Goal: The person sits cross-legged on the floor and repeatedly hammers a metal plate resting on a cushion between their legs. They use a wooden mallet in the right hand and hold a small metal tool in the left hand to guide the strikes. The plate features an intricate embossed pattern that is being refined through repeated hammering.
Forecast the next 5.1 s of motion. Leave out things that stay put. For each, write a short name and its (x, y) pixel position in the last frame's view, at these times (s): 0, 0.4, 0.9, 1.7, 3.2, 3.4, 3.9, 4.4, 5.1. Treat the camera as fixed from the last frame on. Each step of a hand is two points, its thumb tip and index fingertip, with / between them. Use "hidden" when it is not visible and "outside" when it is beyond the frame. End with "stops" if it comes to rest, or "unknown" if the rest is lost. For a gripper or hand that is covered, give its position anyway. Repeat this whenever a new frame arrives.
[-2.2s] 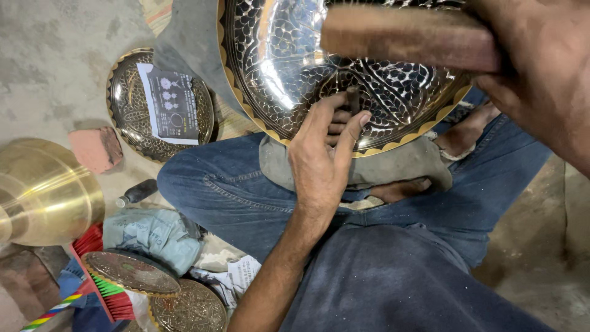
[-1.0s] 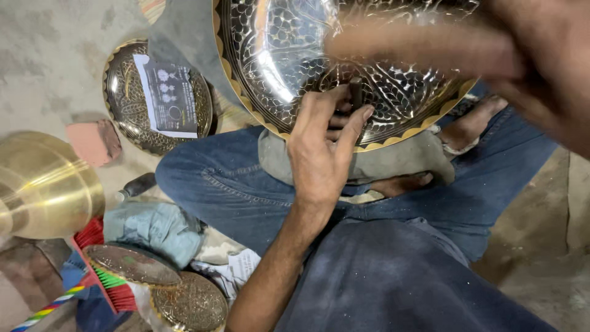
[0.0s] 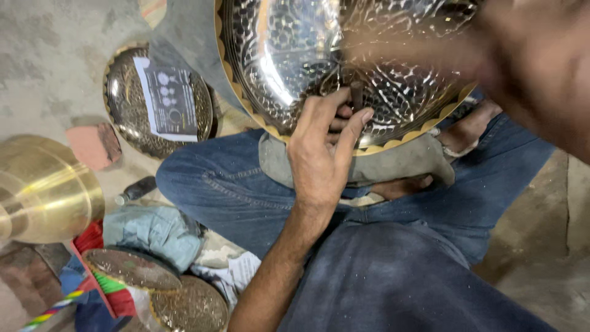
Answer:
wooden block mallet: (429, 52) (435, 36) (432, 88) (438, 52) (454, 68) (440, 88) (456, 78) (472, 61) (506, 66)
right hand: (473, 93)/(461, 36) (487, 93)/(478, 57) (491, 103)/(485, 62) (489, 106)/(479, 48) (494, 128)/(486, 76) (487, 133)/(482, 80) (485, 138)/(486, 90) (475, 135)/(477, 93) (471, 136)/(471, 100)

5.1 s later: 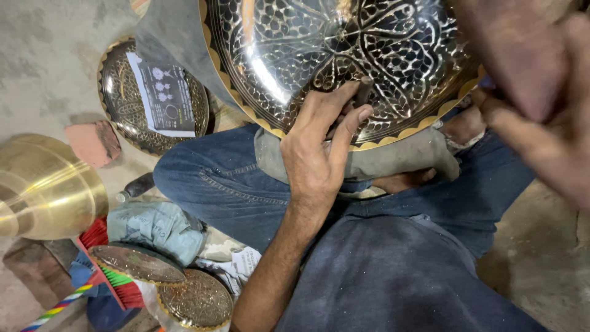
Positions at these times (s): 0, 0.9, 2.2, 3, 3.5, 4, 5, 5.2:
wooden block mallet: (514, 51) (575, 52) (477, 66) (454, 91) (455, 93) (467, 84) (488, 87) (488, 87)
small metal chisel: (362, 93) (361, 96) (362, 99) (377, 96) (378, 96) (385, 95) stops
left hand: (364, 112)/(353, 85) (360, 113)/(353, 85) (357, 116)/(353, 88) (380, 113)/(376, 81) (380, 113)/(377, 80) (395, 113)/(386, 81) (391, 109)/(384, 81) (390, 111)/(382, 81)
right hand: (476, 125)/(476, 87) (496, 131)/(492, 125) (492, 133)/(492, 107) (474, 132)/(486, 80) (478, 136)/(487, 76) (491, 123)/(499, 69) (516, 109)/(512, 77) (522, 119)/(516, 81)

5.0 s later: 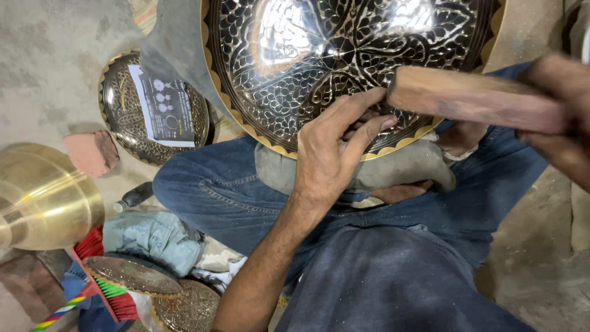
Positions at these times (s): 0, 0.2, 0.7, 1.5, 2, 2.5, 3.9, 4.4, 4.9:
wooden block mallet: (481, 100) (481, 99) (478, 102) (547, 74) (543, 76) (551, 87) (531, 95) (447, 91) (403, 153)
small metal chisel: (383, 105) (384, 105) (384, 108) (389, 106) (388, 108) (388, 110) (226, 161) (295, 125) (301, 106)
left hand: (388, 121)/(380, 93) (387, 123)/(379, 94) (387, 125)/(379, 97) (386, 126)/(381, 96) (385, 127)/(383, 96) (385, 129)/(382, 99) (231, 156)/(213, 143) (310, 129)/(291, 108) (312, 111)/(293, 89)
right hand: (508, 121)/(504, 90) (515, 130)/(508, 94) (501, 123)/(497, 101) (496, 140)/(506, 108) (498, 130)/(503, 120) (502, 144)/(509, 116) (485, 132)/(519, 120) (401, 127)/(438, 94) (398, 121)/(431, 108)

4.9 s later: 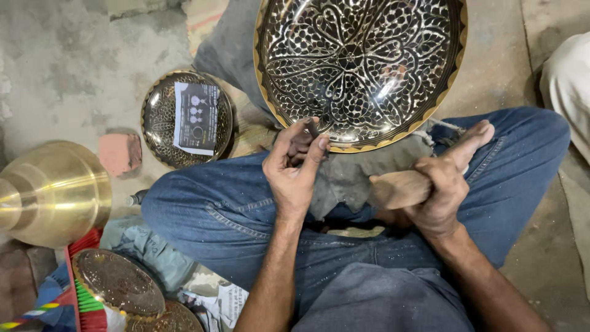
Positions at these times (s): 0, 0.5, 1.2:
wooden block mallet: (406, 189) (389, 127) (400, 90)
small metal chisel: (314, 134) (292, 145) (311, 161)
left hand: (324, 139)/(309, 119) (299, 144)/(287, 127) (319, 164)/(309, 142)
right hand: (401, 160)/(431, 147) (379, 148)/(417, 123) (374, 132)/(420, 93)

